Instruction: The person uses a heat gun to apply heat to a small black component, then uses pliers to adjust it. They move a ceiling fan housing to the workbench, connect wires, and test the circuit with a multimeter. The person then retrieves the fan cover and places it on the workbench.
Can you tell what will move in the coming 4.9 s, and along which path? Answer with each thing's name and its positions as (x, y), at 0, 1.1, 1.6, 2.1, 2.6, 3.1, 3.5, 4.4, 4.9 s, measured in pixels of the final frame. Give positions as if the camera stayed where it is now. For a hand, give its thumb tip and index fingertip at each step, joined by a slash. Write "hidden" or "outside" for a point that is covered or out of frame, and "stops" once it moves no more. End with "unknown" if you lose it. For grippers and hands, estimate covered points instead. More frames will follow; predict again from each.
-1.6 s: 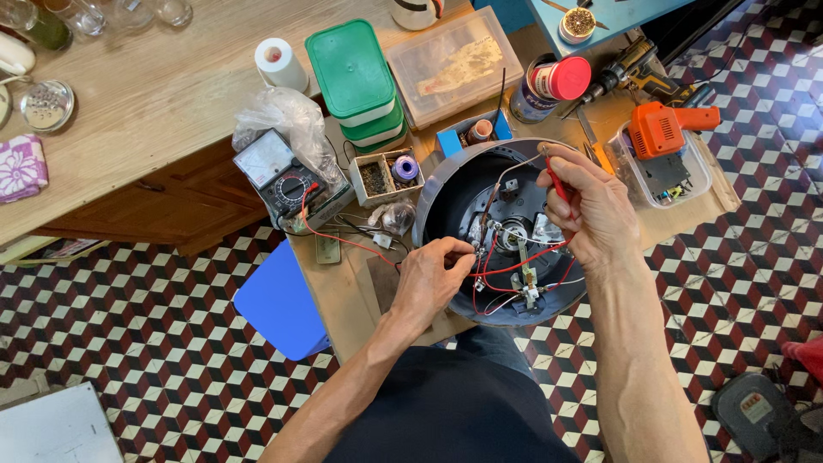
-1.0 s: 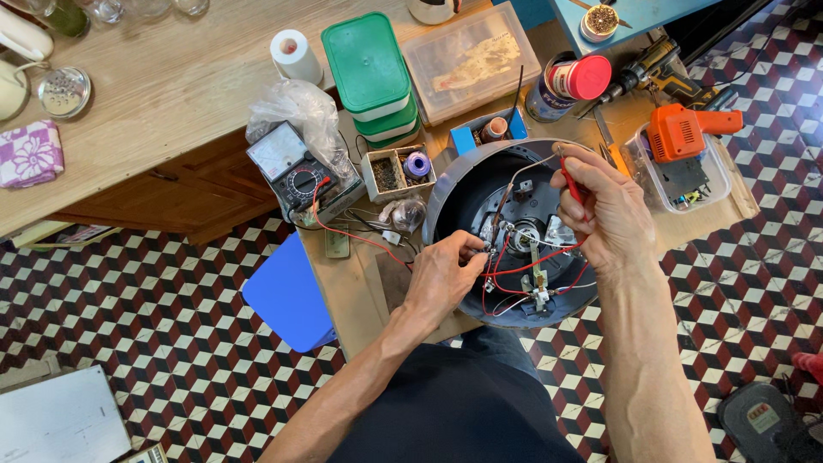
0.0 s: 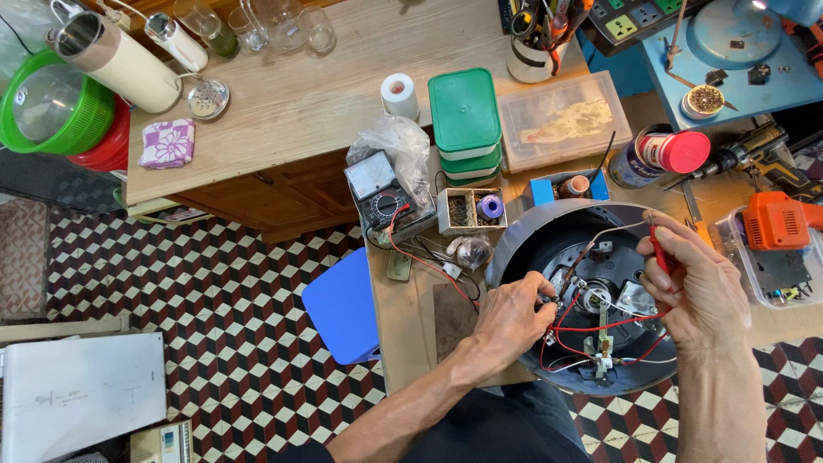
red multimeter probe: (660, 252) (603, 339) (454, 304) (481, 319) hidden hidden hidden hidden hidden
black multimeter probe: (547, 300) (511, 306) (446, 312) (472, 297) (478, 293) (478, 293) (478, 293) (478, 293) hidden
beige sleeved wire: (604, 231) (626, 239) (626, 239) (626, 239) (594, 222) (571, 217) (571, 217) (638, 211) (638, 211)
red wire: (648, 350) (648, 350) (648, 350) (648, 350) (648, 350) (648, 350) (648, 350) (787, 248) (716, 240)
left hand: (552, 305)/(546, 292) (533, 316)/(539, 303) (459, 299)/(462, 303) (481, 289)/(478, 277) (578, 252)/(562, 241) (555, 248)/(542, 241) (557, 247)/(546, 243) (715, 252)/(697, 244) (676, 250)/(660, 248)
right hand: (663, 233)/(651, 216) (621, 327)/(608, 301) (528, 390)/(520, 363) (695, 426)/(671, 404) (789, 324)/(758, 315) (782, 309)/(758, 303) (773, 327)/(746, 320) (715, 231)/(695, 232) (666, 232)/(655, 242)

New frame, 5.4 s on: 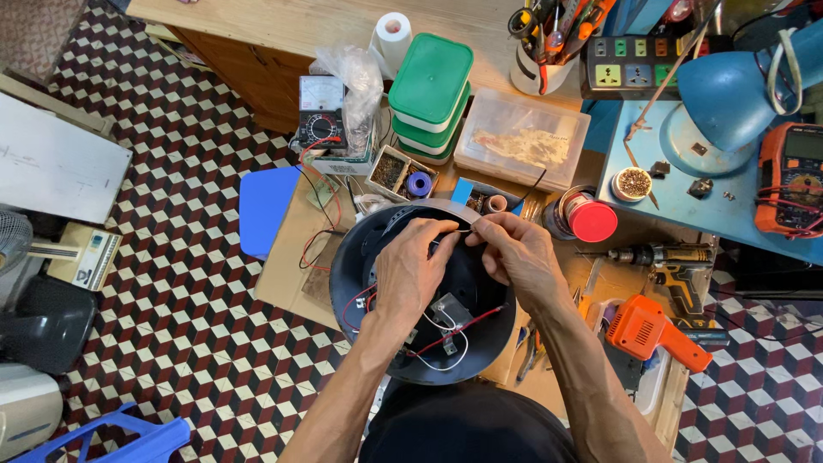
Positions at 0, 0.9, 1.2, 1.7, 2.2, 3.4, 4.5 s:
beige sleeved wire: (453, 231) (468, 230) (468, 235) (472, 246) (468, 254) (467, 248) (455, 245)
left hand: (455, 237)/(451, 223) (465, 243)/(466, 228) (463, 247)/(463, 234) (466, 254)/(467, 243) (464, 262)/(463, 250) (463, 254)/(462, 242) (455, 258)/(452, 236)
right hand: (485, 222)/(475, 229) (486, 239)/(476, 238) (482, 245)/(471, 243) (490, 250)/(477, 254) (481, 255)/(473, 263) (487, 249)/(479, 255) (530, 269)/(509, 271)

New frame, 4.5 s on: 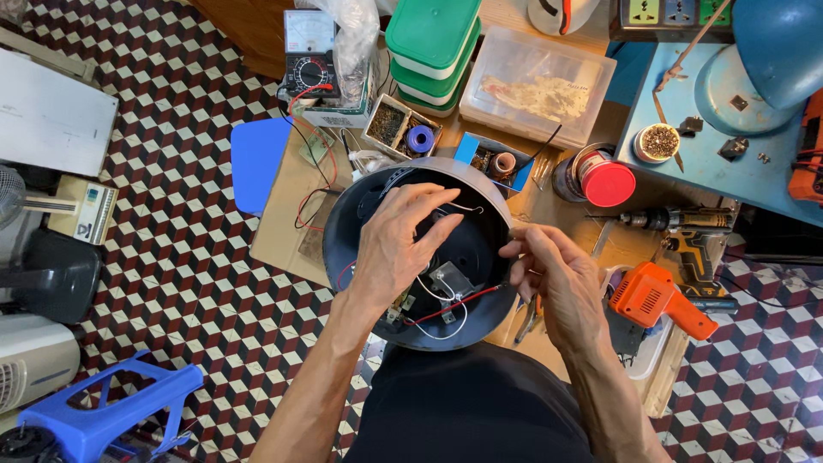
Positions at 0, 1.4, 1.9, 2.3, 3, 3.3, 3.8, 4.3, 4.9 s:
beige sleeved wire: (455, 206) (436, 195) stops
red wire: (460, 301) (496, 302) (465, 295) (457, 291) (508, 291) (503, 286) (491, 287) stops
left hand: (454, 222)/(451, 196) (484, 306)/(486, 297) (375, 264)/(385, 251) (343, 281)/(348, 266) (503, 293)/(504, 278) (500, 288)/(499, 277) (487, 286)/(485, 281) stops
right hand: (537, 233)/(513, 234) (523, 291)/(516, 299) (526, 280)/(520, 284) (525, 268)/(517, 271) (532, 272)/(521, 272) (522, 272)/(514, 275) (512, 271)/(504, 277) (509, 271)/(502, 280) (502, 279)/(498, 277)

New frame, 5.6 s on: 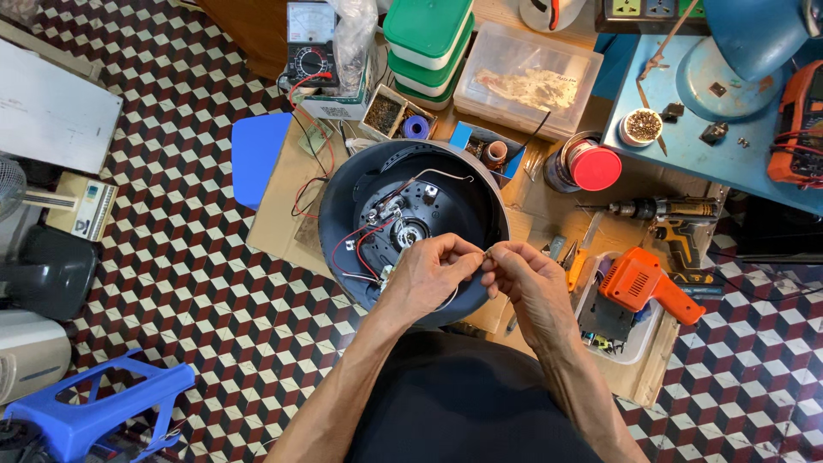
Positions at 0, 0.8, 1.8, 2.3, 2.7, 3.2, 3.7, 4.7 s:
red wire: (484, 255) (485, 253) (488, 257) (486, 258) (485, 259) (468, 260) (453, 266) (456, 227)
left hand: (475, 257)/(476, 258) (483, 256)/(480, 255) (485, 264)/(480, 259) (486, 262)/(480, 259) (483, 265)/(476, 261) (440, 238)/(450, 223) (351, 260)/(361, 246) (448, 242)/(449, 234)
right hand: (502, 250)/(492, 254) (507, 249)/(494, 249) (507, 252)/(498, 256) (507, 253)/(498, 259) (504, 255)/(497, 262) (507, 247)/(499, 251) (510, 245)/(505, 247) (544, 323)/(536, 313)

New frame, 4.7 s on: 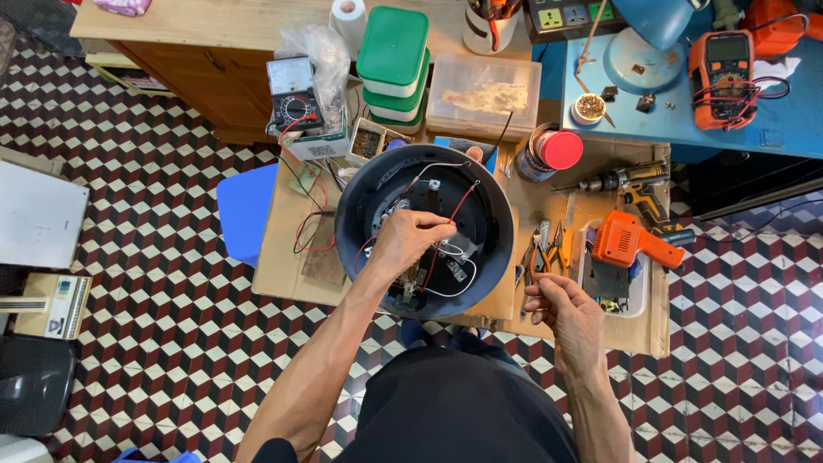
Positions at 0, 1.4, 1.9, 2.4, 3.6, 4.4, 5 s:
beige sleeved wire: (431, 165) (459, 181) (461, 190) (437, 179) (437, 179) (437, 179) hidden
red wire: (453, 216) (476, 279) (478, 283) (473, 287) (470, 313) (463, 255) hidden
left hand: (449, 229)/(447, 225) (452, 186)/(452, 176) (454, 193)/(455, 182) (359, 165)/(359, 147) (356, 268)/(345, 236) (412, 307)/(424, 280) outside/(584, 456)
right hand: (548, 283)/(538, 278) (497, 272)/(480, 273) (499, 274)/(481, 275) (498, 284)/(481, 284) (498, 317)/(485, 312) (481, 350)/(500, 320) outside

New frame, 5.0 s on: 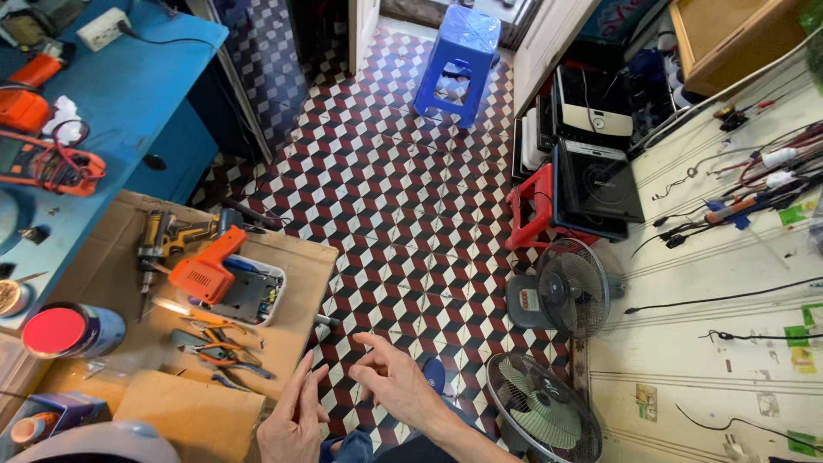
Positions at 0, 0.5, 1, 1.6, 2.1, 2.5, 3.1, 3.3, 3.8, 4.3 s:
left hand: (313, 387)/(309, 359) (362, 297)/(344, 278) (355, 212)/(347, 209) (401, 22)/(404, 38) outside outside outside outside outside outside
right hand: (356, 370)/(356, 340) (436, 291)/(433, 276) (420, 206)/(418, 200) (432, 66)/(429, 74) outside outside outside outside outside outside

